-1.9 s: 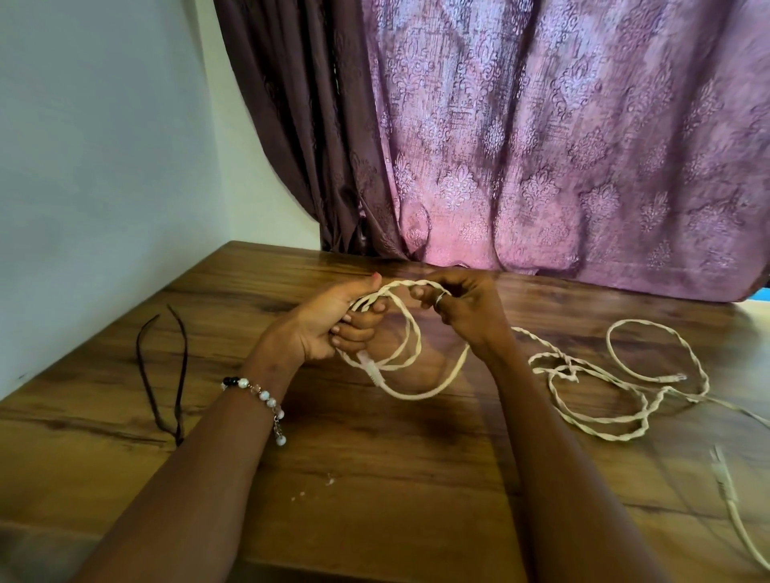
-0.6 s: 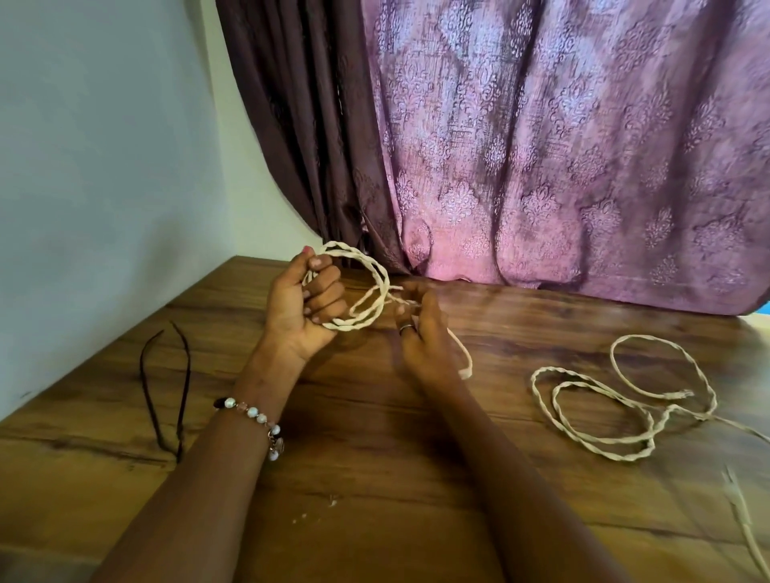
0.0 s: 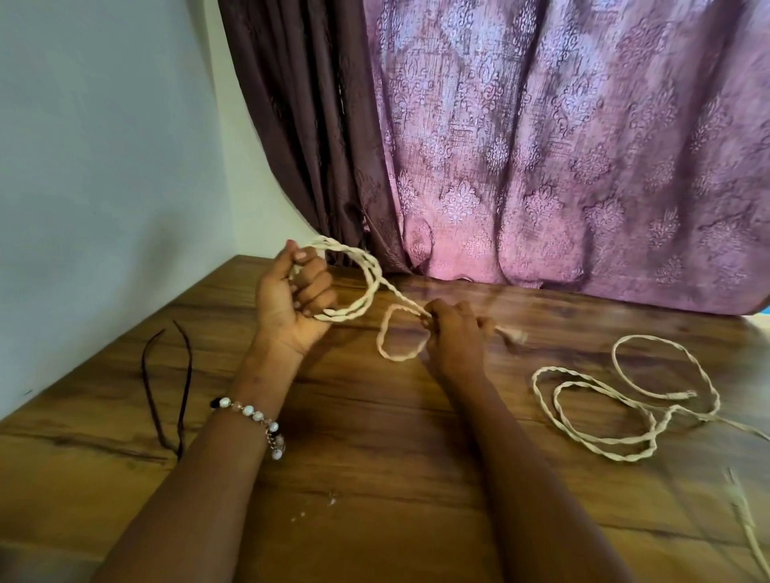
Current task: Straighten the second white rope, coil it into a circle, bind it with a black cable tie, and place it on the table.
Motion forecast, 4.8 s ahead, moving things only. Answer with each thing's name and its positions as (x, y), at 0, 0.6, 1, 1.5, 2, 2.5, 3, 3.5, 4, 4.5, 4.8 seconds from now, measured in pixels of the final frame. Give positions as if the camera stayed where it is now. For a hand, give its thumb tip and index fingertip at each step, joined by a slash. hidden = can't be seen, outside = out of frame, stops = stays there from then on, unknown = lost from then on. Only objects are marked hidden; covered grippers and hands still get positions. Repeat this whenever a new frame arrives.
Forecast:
white twisted rope: (361, 286) (352, 295) (354, 313) (372, 308) (389, 315) (381, 313) (336, 307) (384, 333) (383, 321) (369, 311) (392, 314)
left hand: (308, 242)/(311, 259) (296, 245)/(315, 263) (344, 255)/(369, 277) (352, 265)/(361, 297) (367, 269)/(362, 302) (363, 268)/(364, 285) (301, 254)/(308, 261) (395, 298)/(397, 332) (389, 307)/(383, 326) (357, 272)/(349, 300) (381, 277)/(358, 304)
right hand: (429, 327)/(423, 316) (405, 328)/(396, 324) (380, 318)/(381, 306) (440, 299)/(450, 286) (461, 278)/(460, 271) (432, 316)/(418, 274) (393, 356)/(364, 342) (396, 348)/(404, 322) (411, 348)/(414, 322) (445, 311)/(429, 297) (414, 288)/(398, 291)

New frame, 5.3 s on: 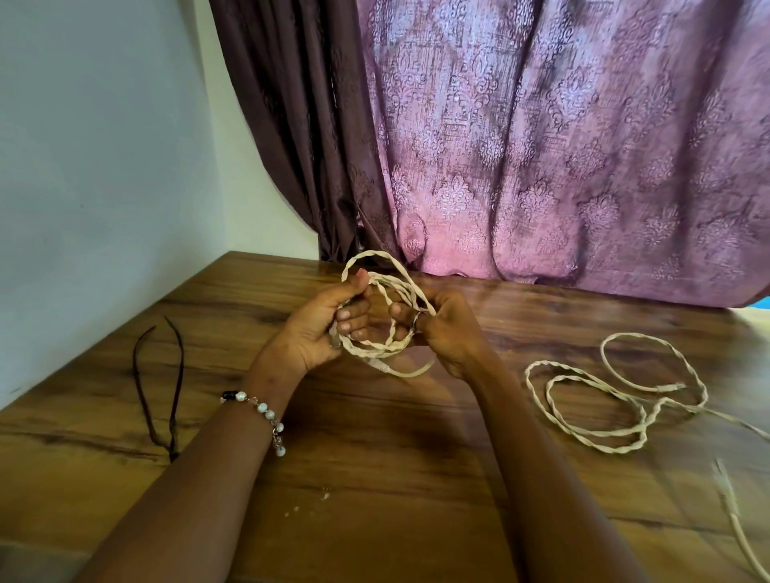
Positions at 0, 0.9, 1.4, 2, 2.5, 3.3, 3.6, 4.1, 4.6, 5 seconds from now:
white twisted rope: (385, 307) (384, 312) (350, 285) (337, 290) (390, 290) (388, 311) (388, 315) (388, 325) (384, 354) (386, 356)
left hand: (368, 272)/(369, 296) (338, 249)/(348, 294) (300, 249)/(308, 274) (286, 252)/(309, 273) (379, 275)/(400, 290) (371, 273)/(363, 299) (379, 276)/(380, 300) (393, 270)/(395, 299) (387, 274)/(377, 319) (361, 263)/(390, 310)
right hand: (391, 310)/(386, 300) (397, 307)/(394, 307) (443, 327)/(427, 310) (384, 306)/(394, 311) (371, 312)/(381, 343) (396, 297)/(378, 302) (404, 296)/(397, 305) (418, 283)/(406, 313) (398, 282)/(382, 292) (384, 297)/(375, 296)

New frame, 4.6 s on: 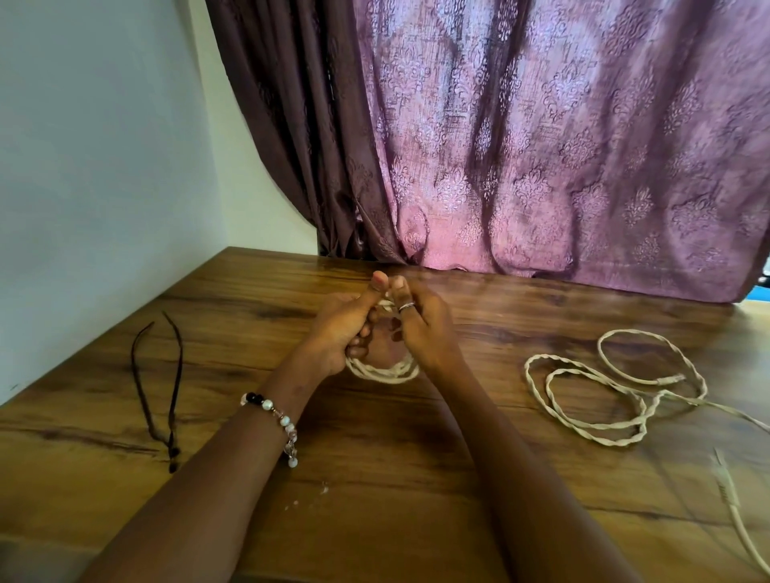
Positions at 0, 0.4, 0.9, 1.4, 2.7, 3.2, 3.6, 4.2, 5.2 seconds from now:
white twisted rope: (383, 349) (384, 350) (385, 329) (387, 328) (381, 328) (387, 339) (381, 336) (352, 347) (322, 365)
black cable tie: (177, 383) (177, 383) (177, 383) (177, 383) (177, 383) (177, 383) (177, 383) (177, 383) (160, 389)
left hand: (385, 268)/(375, 313) (358, 257)/(388, 304) (379, 261)/(386, 294) (382, 262)/(392, 285) (365, 260)/(375, 295) (378, 270)/(367, 301) (363, 285)/(381, 304) (258, 291)/(264, 303) (217, 383)/(223, 379)
right hand: (396, 276)/(380, 286) (382, 290)/(373, 290) (411, 277)/(401, 286) (410, 270)/(404, 272) (396, 288)/(386, 289) (381, 294)/(367, 300) (388, 283)/(377, 299) (369, 295)/(375, 314) (341, 311)/(345, 333)

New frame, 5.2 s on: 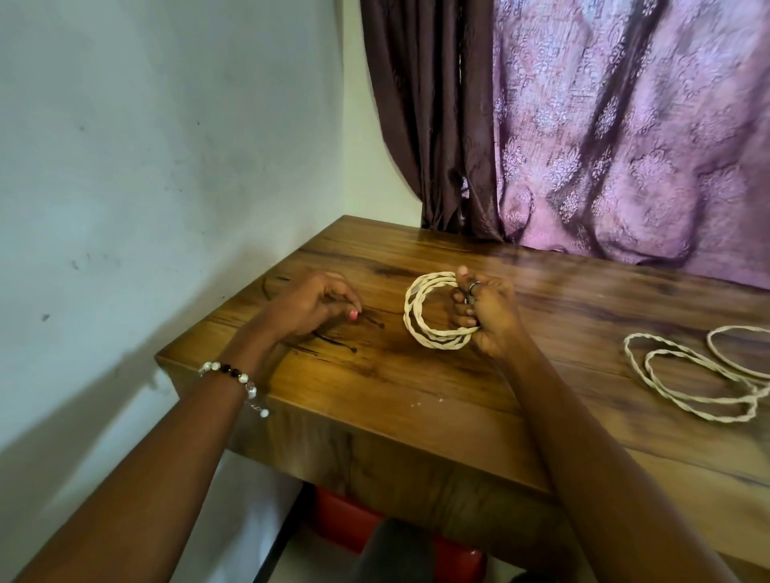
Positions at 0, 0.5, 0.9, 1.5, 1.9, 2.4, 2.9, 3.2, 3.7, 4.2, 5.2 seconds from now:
white twisted rope: (437, 311) (495, 287) (531, 271) (519, 276) (514, 277) (521, 286) (520, 292) (517, 292) (523, 295) stops
black cable tie: (337, 303) (481, 244) (519, 283) (504, 313) (502, 335) (517, 286) (519, 254) (490, 240) (516, 292) (508, 294) (509, 289)
left hand: (357, 313)/(361, 311) (486, 249)/(489, 243) (525, 266)/(515, 284) (519, 268)/(517, 288) (518, 269)/(514, 285) (529, 273)/(526, 282) (508, 239)/(514, 243) (466, 222)/(469, 218) (501, 257)/(517, 251) (518, 254)/(521, 259) (516, 258)/(524, 268)
right hand: (456, 269)/(460, 287) (521, 252)/(515, 256) (556, 243)/(545, 246) (543, 256)/(544, 260) (535, 256)/(534, 277) (547, 252)/(542, 277) (553, 252)/(537, 249) (542, 252)/(538, 246) (542, 254)/(547, 245) (529, 257)/(529, 249) (533, 257)/(536, 249)

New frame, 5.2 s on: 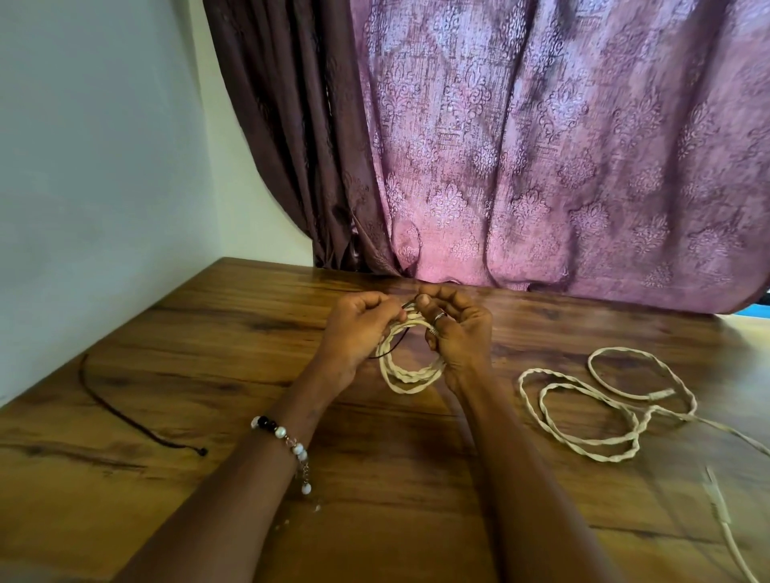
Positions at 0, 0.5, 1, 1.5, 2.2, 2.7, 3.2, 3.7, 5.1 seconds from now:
white twisted rope: (409, 351) (409, 354) (407, 354) (407, 356) (403, 357) (403, 359) (413, 366) (419, 370) (401, 366)
black cable tie: (387, 352) (388, 358) (386, 355) (385, 352) (386, 355) (386, 357) (396, 357) (401, 370) (376, 283)
left hand: (401, 306)/(409, 318) (399, 301)/(405, 314) (397, 302)/(406, 315) (401, 303)/(408, 314) (397, 302)/(403, 315) (398, 302)/(405, 313) (408, 301)/(403, 304) (414, 307)/(420, 289) (388, 284)/(393, 290)
right hand: (420, 301)/(421, 293) (415, 303)/(413, 293) (422, 308)/(415, 293) (423, 314)/(413, 296) (415, 306)/(410, 294) (414, 302)/(407, 295) (413, 306)/(408, 304) (410, 310)/(402, 310) (394, 309)/(392, 320)

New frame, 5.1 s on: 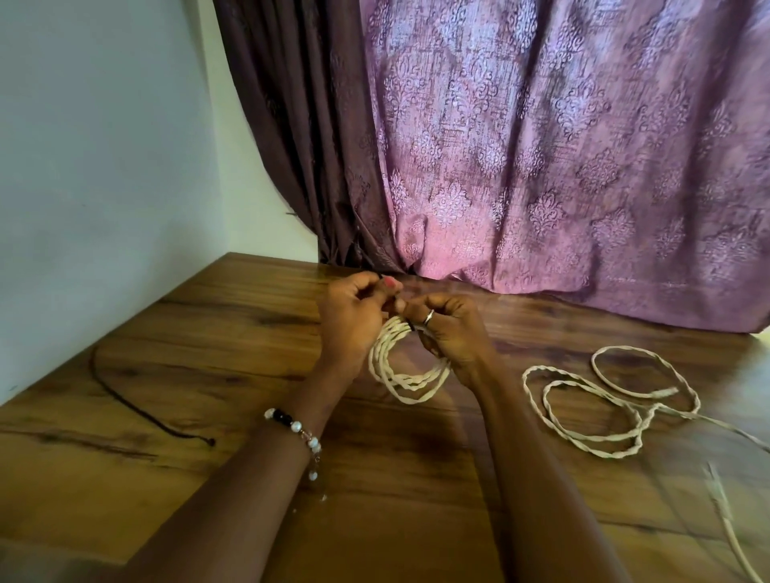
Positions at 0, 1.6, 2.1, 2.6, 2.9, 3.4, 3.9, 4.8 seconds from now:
white twisted rope: (407, 361) (419, 360) (420, 364) (409, 361) (405, 367) (409, 341) (422, 348) (404, 368)
black cable tie: (383, 279) (443, 265) (453, 251) (419, 273) (381, 317) (394, 347) (400, 363) (427, 311)
left hand: (394, 280)/(399, 287) (426, 313)/(423, 304) (424, 309)/(426, 300) (397, 305)/(403, 304) (402, 307)/(403, 313) (410, 308)/(410, 293) (414, 305)/(422, 289) (423, 336)/(418, 327)
right hand: (400, 304)/(398, 316) (434, 310)/(426, 297) (434, 321)/(417, 348) (430, 327)/(419, 314) (417, 335)/(407, 318) (441, 286)/(424, 298) (422, 341)/(410, 331) (439, 298)/(433, 301)

